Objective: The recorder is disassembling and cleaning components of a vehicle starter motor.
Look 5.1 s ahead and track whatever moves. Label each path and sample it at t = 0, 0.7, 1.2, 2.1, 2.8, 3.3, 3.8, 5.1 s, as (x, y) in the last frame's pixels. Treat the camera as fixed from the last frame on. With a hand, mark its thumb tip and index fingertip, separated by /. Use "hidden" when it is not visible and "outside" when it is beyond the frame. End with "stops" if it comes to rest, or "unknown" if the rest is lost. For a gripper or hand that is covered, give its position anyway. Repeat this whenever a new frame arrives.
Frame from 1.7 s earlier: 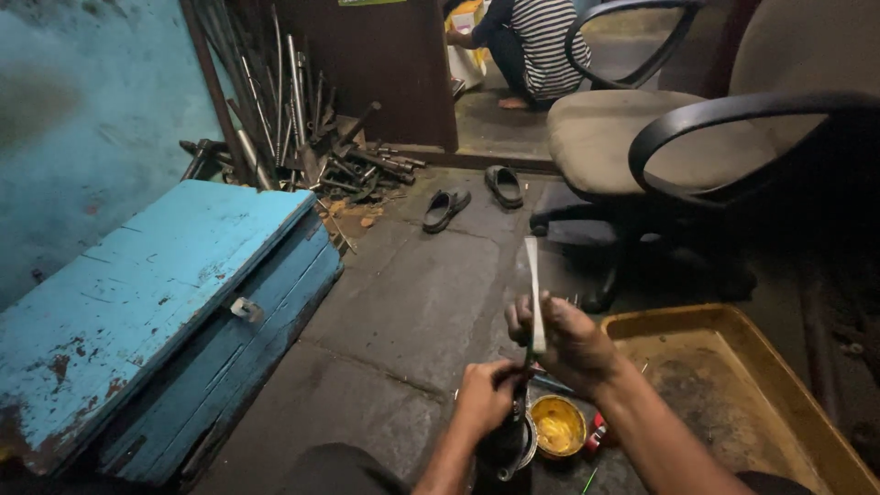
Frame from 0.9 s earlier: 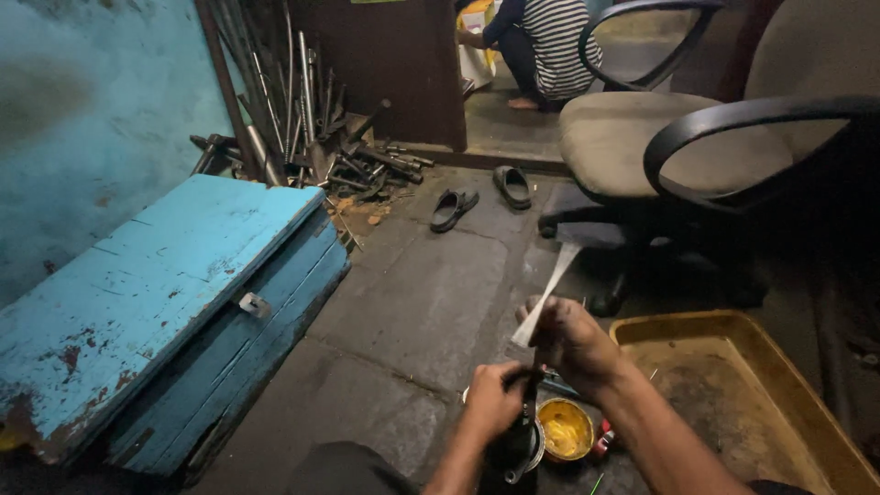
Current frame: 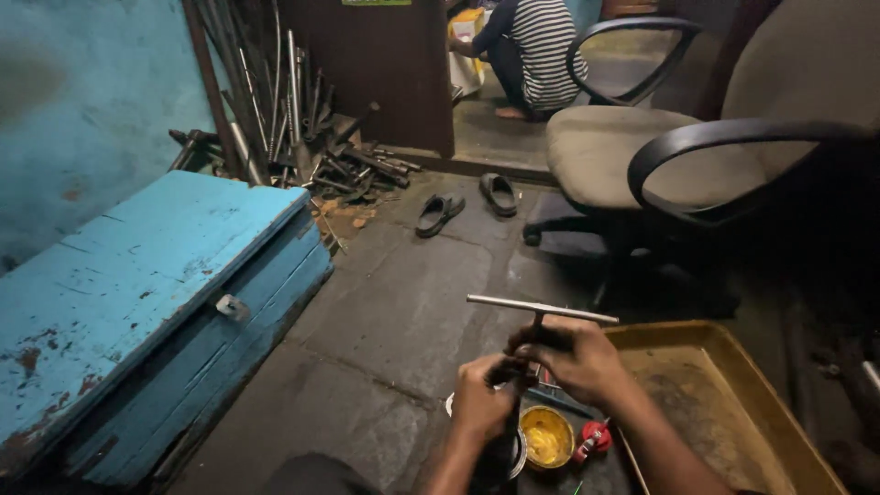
metal T-handle socket wrench: (535, 325) (543, 322) (535, 327) (492, 314) (473, 335) (492, 335) (480, 344) (486, 341)
left hand: (518, 374)/(519, 361) (520, 375)/(527, 358) (516, 381)/(523, 361) (465, 392)/(476, 375) (467, 402)/(476, 389) (462, 403)/(472, 386) (483, 400)/(466, 387) (482, 377)/(478, 352)
right hand: (523, 355)/(516, 343) (588, 296)/(527, 317) (534, 344)/(524, 327) (480, 342)/(467, 329) (468, 369)/(450, 353) (475, 363)/(459, 347) (472, 379)/(464, 366) (507, 359)/(491, 333)

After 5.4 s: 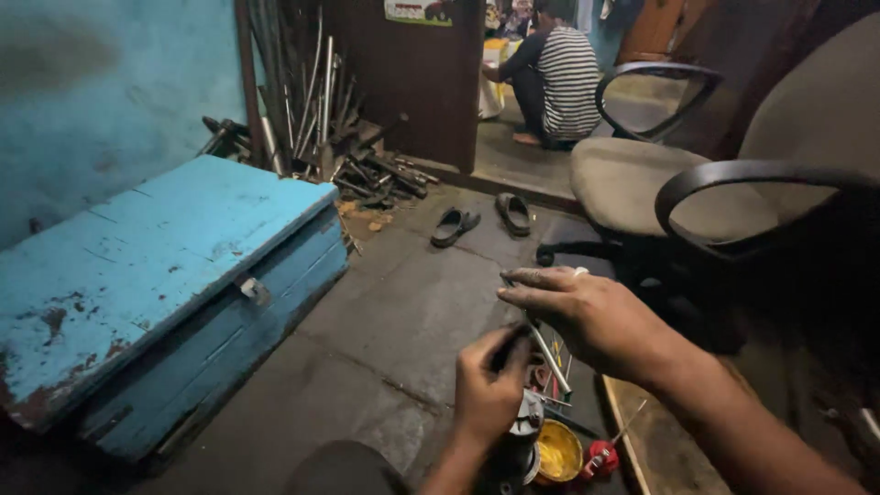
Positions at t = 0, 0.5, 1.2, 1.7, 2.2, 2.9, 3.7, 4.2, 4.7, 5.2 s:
metal T-handle socket wrench: (533, 330) (500, 321) (535, 327) (522, 326) (522, 332) (530, 345) (514, 338) (502, 314) (496, 342) (522, 328)
left hand: (524, 341)/(527, 328) (506, 332)/(514, 325) (524, 344)/(530, 342) (542, 335)/(541, 324) (526, 345)/(535, 347) (522, 348)/(535, 345) (519, 355)/(527, 348) (540, 360)/(540, 336) (517, 356)/(526, 339) (514, 363)/(526, 342)
right hand: (555, 318)/(506, 289) (530, 325)/(543, 311) (537, 265)/(532, 278) (490, 370)/(511, 359) (538, 286)/(581, 302) (546, 283)/(543, 280) (528, 293)/(550, 284) (486, 329)/(494, 300) (448, 385)/(500, 381) (508, 350)/(558, 364)

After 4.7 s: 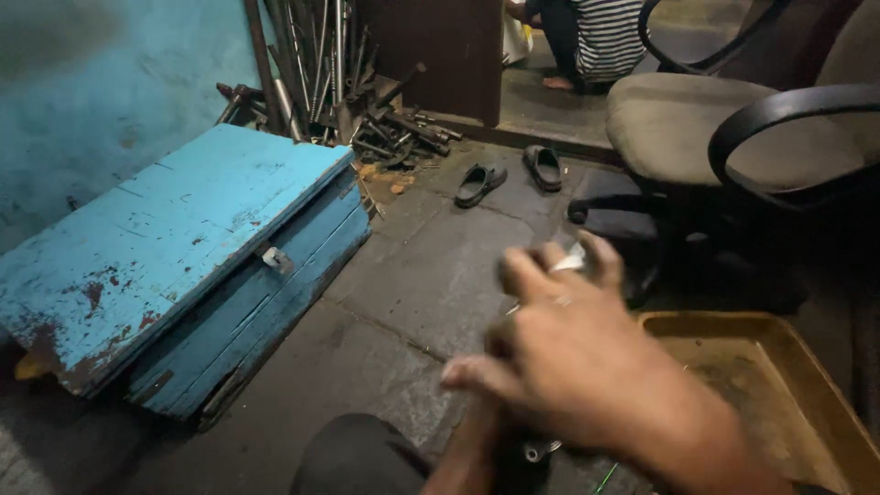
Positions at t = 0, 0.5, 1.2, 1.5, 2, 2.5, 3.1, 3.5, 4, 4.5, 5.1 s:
metal T-handle socket wrench: (514, 312) (545, 297) (543, 291) (521, 306) (535, 295) (534, 287) (545, 303) (531, 291) (546, 294) (539, 293) (553, 297)
left hand: (539, 326)/(549, 308) (536, 334)/(549, 311) (533, 333)/(546, 320) (544, 327)/(554, 335) (545, 313)/(523, 283) (539, 292)/(541, 290) (560, 292)/(536, 257) (519, 267)/(543, 289) (555, 299)/(483, 257) (497, 280)/(530, 288) (546, 304)/(542, 272)
right hand: (458, 360)/(518, 354) (528, 321)/(584, 337) (560, 299)/(603, 297) (513, 311)/(523, 319) (559, 254)/(542, 244) (569, 278)/(566, 275) (570, 315)/(560, 289) (589, 291)/(588, 272) (600, 284)/(584, 243) (586, 299)/(572, 266) (566, 295)/(553, 239)

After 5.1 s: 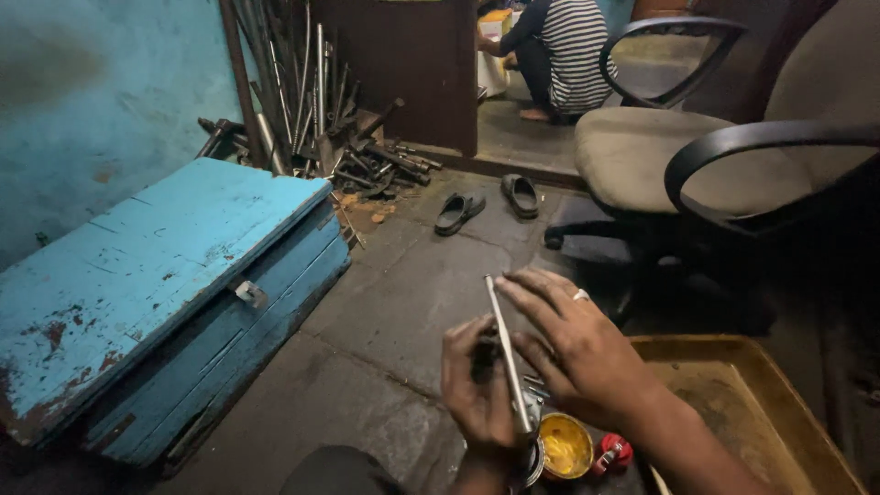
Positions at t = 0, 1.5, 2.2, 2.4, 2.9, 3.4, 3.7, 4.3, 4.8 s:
metal T-handle socket wrench: (502, 346) (477, 375) (498, 337) (491, 346) (505, 354) (509, 335) (503, 334) (512, 339) (497, 331)
left hand: (495, 355)/(492, 320) (495, 361)/(473, 311) (481, 325)/(511, 357) (478, 326)/(515, 351) (500, 373)/(513, 351) (515, 342)/(514, 339) (498, 351)/(509, 341) (502, 335)/(513, 350) (500, 339)/(513, 352)
right hand: (514, 344)/(501, 286) (505, 353)/(489, 310) (560, 378)/(542, 327) (528, 423)/(512, 369) (535, 308)/(516, 280) (584, 272)/(575, 287) (572, 236)/(513, 249) (573, 273)/(548, 278) (535, 326)/(557, 347)

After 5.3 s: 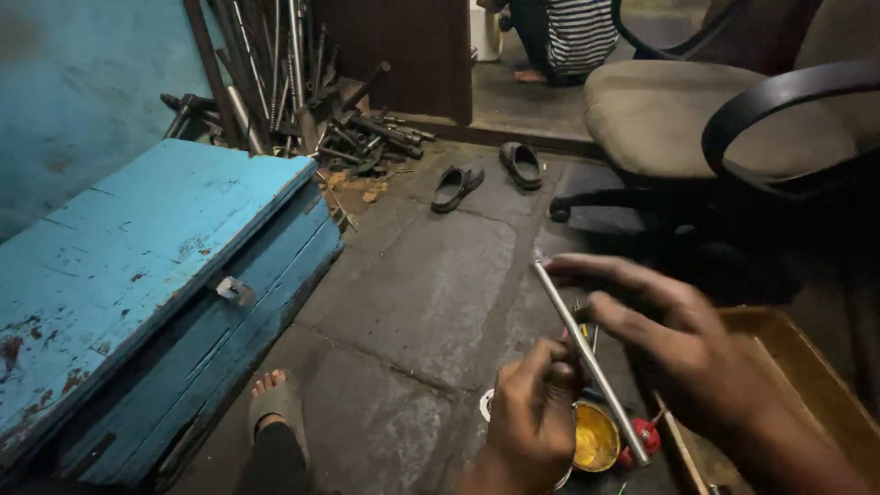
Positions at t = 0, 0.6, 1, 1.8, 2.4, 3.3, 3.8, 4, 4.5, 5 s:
metal T-handle socket wrench: (577, 351) (537, 327) (569, 351) (577, 346) (576, 348) (580, 353) (574, 343) (574, 339) (580, 347) (569, 337)
left hand: (570, 355)/(574, 370) (543, 353)/(551, 352) (559, 352)/(564, 359) (560, 365)/(573, 357) (564, 363)/(572, 364) (565, 374)/(576, 373) (565, 372)/(574, 371) (563, 365)/(573, 371) (562, 371)/(570, 379) (553, 371)/(560, 378)
right hand: (603, 299)/(577, 268) (625, 290)/(635, 317) (618, 364)/(612, 340) (609, 366)/(557, 330) (592, 310)/(587, 306) (582, 328)/(626, 350) (569, 332)/(643, 361) (569, 324)/(621, 347) (581, 315)/(636, 361) (552, 304)/(595, 326)

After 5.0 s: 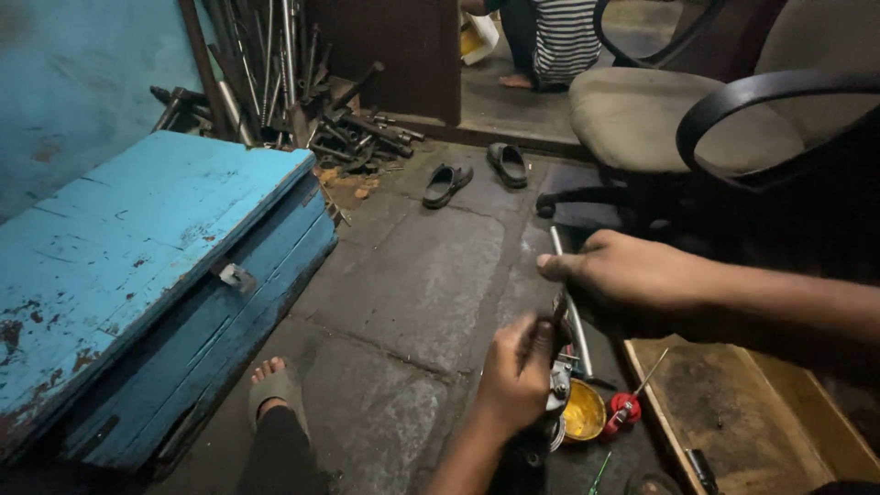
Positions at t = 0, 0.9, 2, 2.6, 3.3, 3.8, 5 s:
metal T-handle socket wrench: (564, 300) (622, 279) (615, 275) (595, 265) (614, 281) (612, 281) (600, 281)
left hand: (550, 330)/(555, 338) (605, 296)/(625, 297) (604, 298)/(610, 315) (583, 298)/(592, 286) (613, 312)/(625, 298) (587, 310)/(596, 322) (584, 318)/(593, 323)
right hand: (550, 269)/(586, 291) (644, 297)/(614, 265) (647, 241)/(622, 244) (625, 273)/(595, 264) (612, 326)/(626, 277) (626, 375)/(631, 277) (647, 283)/(610, 258)

